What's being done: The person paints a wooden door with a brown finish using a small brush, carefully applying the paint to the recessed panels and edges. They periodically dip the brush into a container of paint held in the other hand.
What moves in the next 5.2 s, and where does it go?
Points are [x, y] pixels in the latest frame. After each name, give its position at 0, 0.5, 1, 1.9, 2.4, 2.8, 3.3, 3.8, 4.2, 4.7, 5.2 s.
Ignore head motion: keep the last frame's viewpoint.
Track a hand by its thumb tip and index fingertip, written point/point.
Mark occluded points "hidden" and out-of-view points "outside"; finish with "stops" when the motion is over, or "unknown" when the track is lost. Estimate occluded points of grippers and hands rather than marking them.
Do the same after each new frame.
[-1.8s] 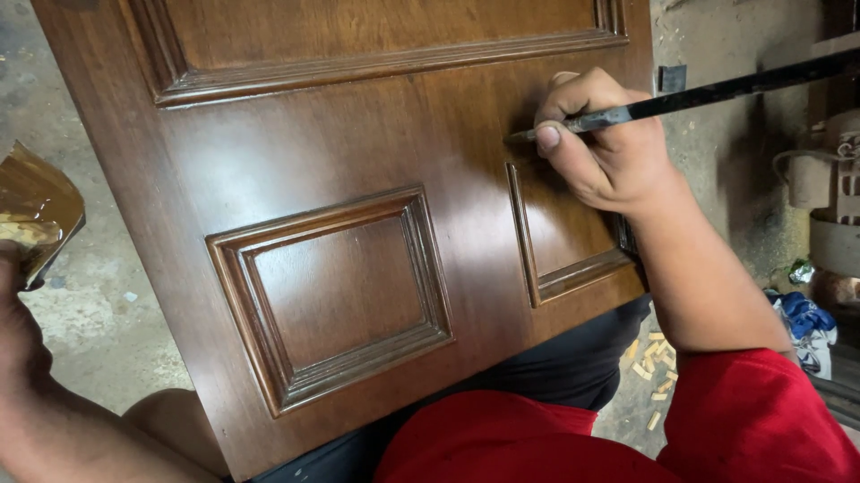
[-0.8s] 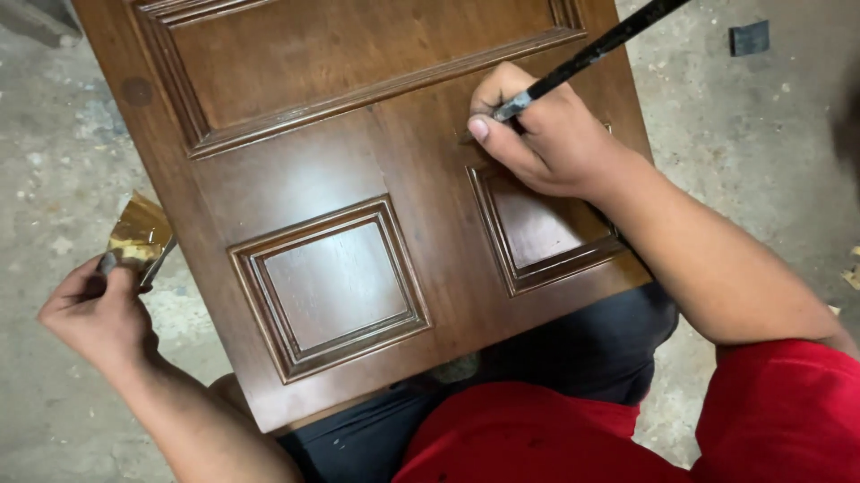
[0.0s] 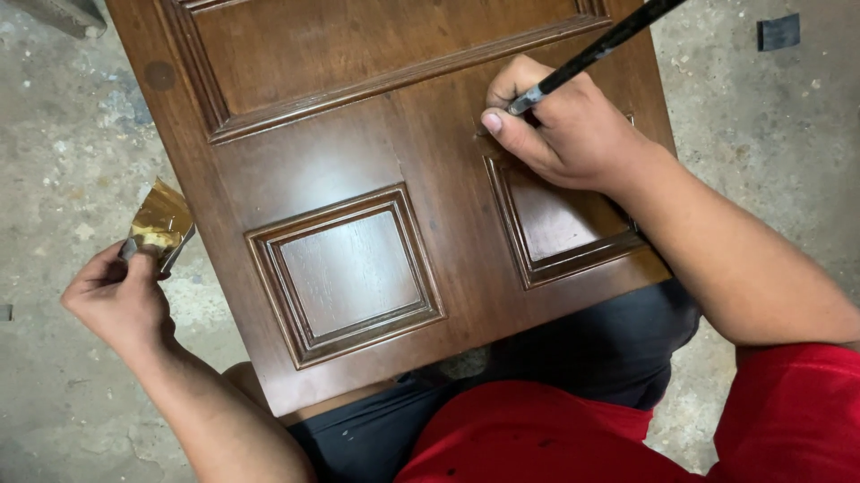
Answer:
right hand: [491, 114]/[503, 116] [491, 114]/[503, 114] [491, 110]/[502, 111] [491, 110]/[504, 112] [493, 107]/[505, 110] stops

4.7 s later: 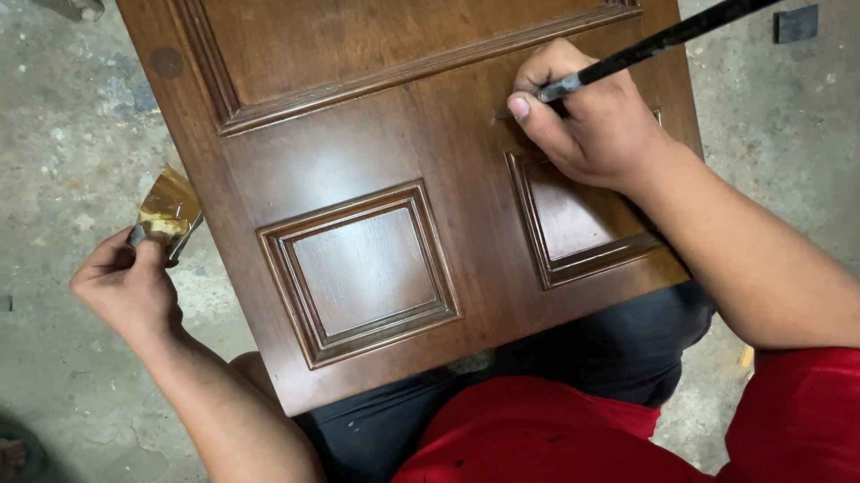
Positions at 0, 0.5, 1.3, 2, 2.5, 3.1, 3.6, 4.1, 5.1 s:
long black-handled paintbrush: [632, 55] [629, 55] outside [53, 220] [57, 212] [47, 184] [70, 192] [73, 195] [128, 101]
small makeshift container of brown paint: [169, 215] [170, 215] [153, 224] [116, 335] [122, 339] [145, 363] [160, 368] [163, 385] [183, 349]
left hand: [154, 238]/[145, 221] [152, 239]/[143, 222] [135, 246]/[131, 246] [77, 371]/[88, 352] [80, 371]/[85, 341] [96, 390]/[97, 362] [108, 386]/[105, 358] [108, 400]/[107, 374] [137, 358]/[124, 337]
right hand: [519, 99]/[529, 100] [517, 99]/[528, 97] outside [70, 340]/[81, 333] [93, 345]/[99, 331] [97, 254]/[91, 253] [138, 273]/[116, 268] [146, 264]/[125, 261] [144, 181]/[141, 180]

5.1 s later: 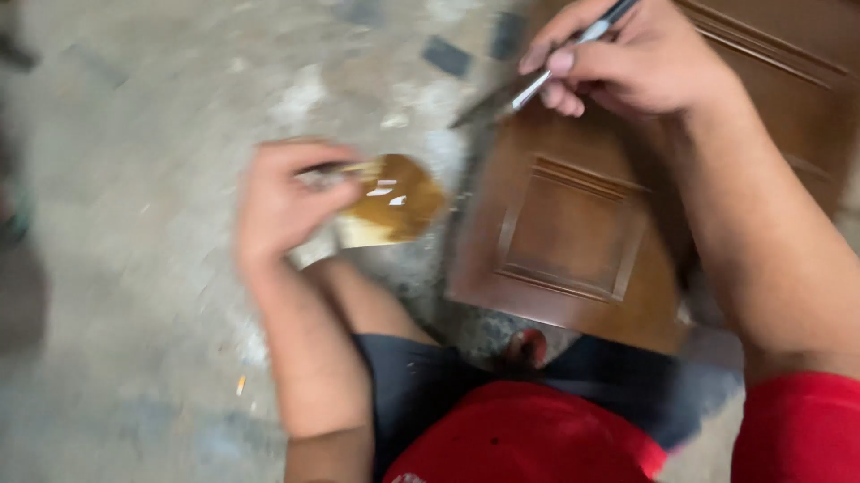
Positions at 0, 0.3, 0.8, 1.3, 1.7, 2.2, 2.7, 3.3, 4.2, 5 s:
long black-handled paintbrush: [611, 16] outside outside [846, 177] [842, 182] [836, 183] stops
small makeshift container of brown paint: [390, 200] [300, 141] [291, 128] [307, 121] [315, 119] [315, 121] [315, 120] [319, 121] stops
left hand: [356, 183]/[359, 161] [276, 144]/[267, 121] [275, 133]/[267, 116] [291, 125]/[286, 112] [297, 123]/[289, 105] [298, 123]/[291, 108] [294, 125]/[290, 108] [302, 125]/[294, 111] [301, 123]/[297, 108] [307, 124]/[299, 110]
right hand: [551, 66]/[529, 64] [842, 147]/[859, 146] [811, 177]/[789, 182] [769, 172]/[763, 175] [766, 176]/[763, 177] stops

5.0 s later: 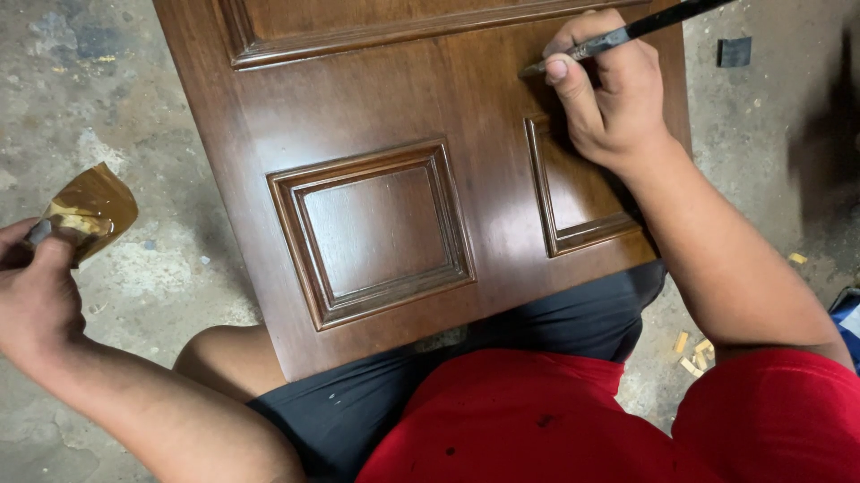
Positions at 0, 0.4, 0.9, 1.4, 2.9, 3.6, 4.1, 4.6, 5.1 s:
long black-handled paintbrush: [637, 28] [636, 29] [638, 29] [639, 26] [641, 25] outside outside outside outside
small makeshift container of brown paint: [90, 212] [93, 211] [93, 211] [94, 209] [95, 210] [96, 206] [87, 219] [69, 241] [63, 249]
left hand: [69, 231]/[50, 219] [72, 231]/[52, 218] [73, 229]/[53, 216] [73, 228]/[55, 216] [74, 227]/[53, 216] [72, 233]/[53, 206] [66, 238]/[49, 221] [60, 259]/[40, 244] [52, 261]/[39, 258]
right hand: [554, 54]/[561, 52] [552, 57]/[558, 52] [555, 56]/[559, 50] [555, 52]/[560, 47] [556, 50]/[558, 47] outside outside outside outside

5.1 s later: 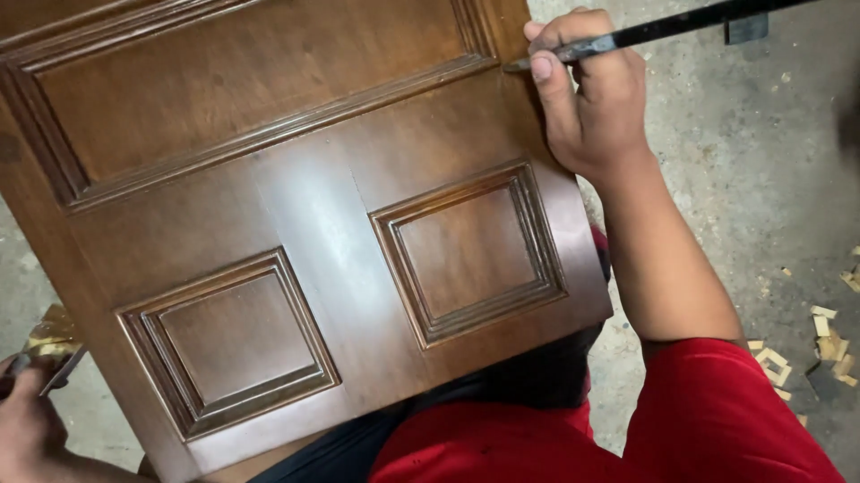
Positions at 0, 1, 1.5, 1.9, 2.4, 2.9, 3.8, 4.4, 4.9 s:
long black-handled paintbrush: [652, 30] [645, 36] [642, 36] [642, 36] [638, 36] [638, 41] [642, 40] [641, 41] [646, 46]
left hand: [42, 358]/[35, 354] [54, 355]/[63, 373] [48, 354]/[59, 369] [50, 353]/[57, 360] [53, 350]/[54, 350] [50, 356]/[46, 337] [45, 362]/[46, 353] [50, 358]/[55, 363] [53, 357]/[57, 361]

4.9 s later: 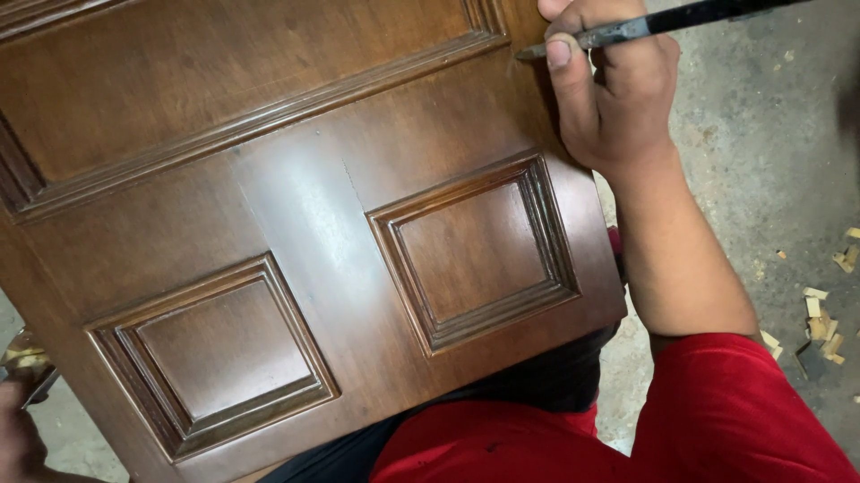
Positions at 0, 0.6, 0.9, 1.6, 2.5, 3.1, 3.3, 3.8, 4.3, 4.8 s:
long black-handled paintbrush: [679, 16] [683, 20] [680, 23] [674, 21] [677, 25] [679, 22] [678, 22] outside outside outside
small makeshift container of brown paint: [24, 364] [24, 365] [24, 365] [23, 367] [21, 364] [21, 367] [19, 367] [25, 371] outside hidden
left hand: [27, 362]/[32, 366] [28, 361]/[39, 370] [24, 368]/[38, 385] [27, 364]/[38, 382] [29, 364]/[45, 378] [30, 368]/[31, 368] [26, 368]/[27, 373] [31, 372]/[14, 368] outside unknown
right hand: [561, 35]/[559, 32] [565, 37]/[564, 32] [567, 38]/[559, 40] [561, 39]/[557, 41] [566, 41]/[562, 44] [569, 38]/[561, 40] [568, 36]/[561, 41] [657, 7]/outside outside outside

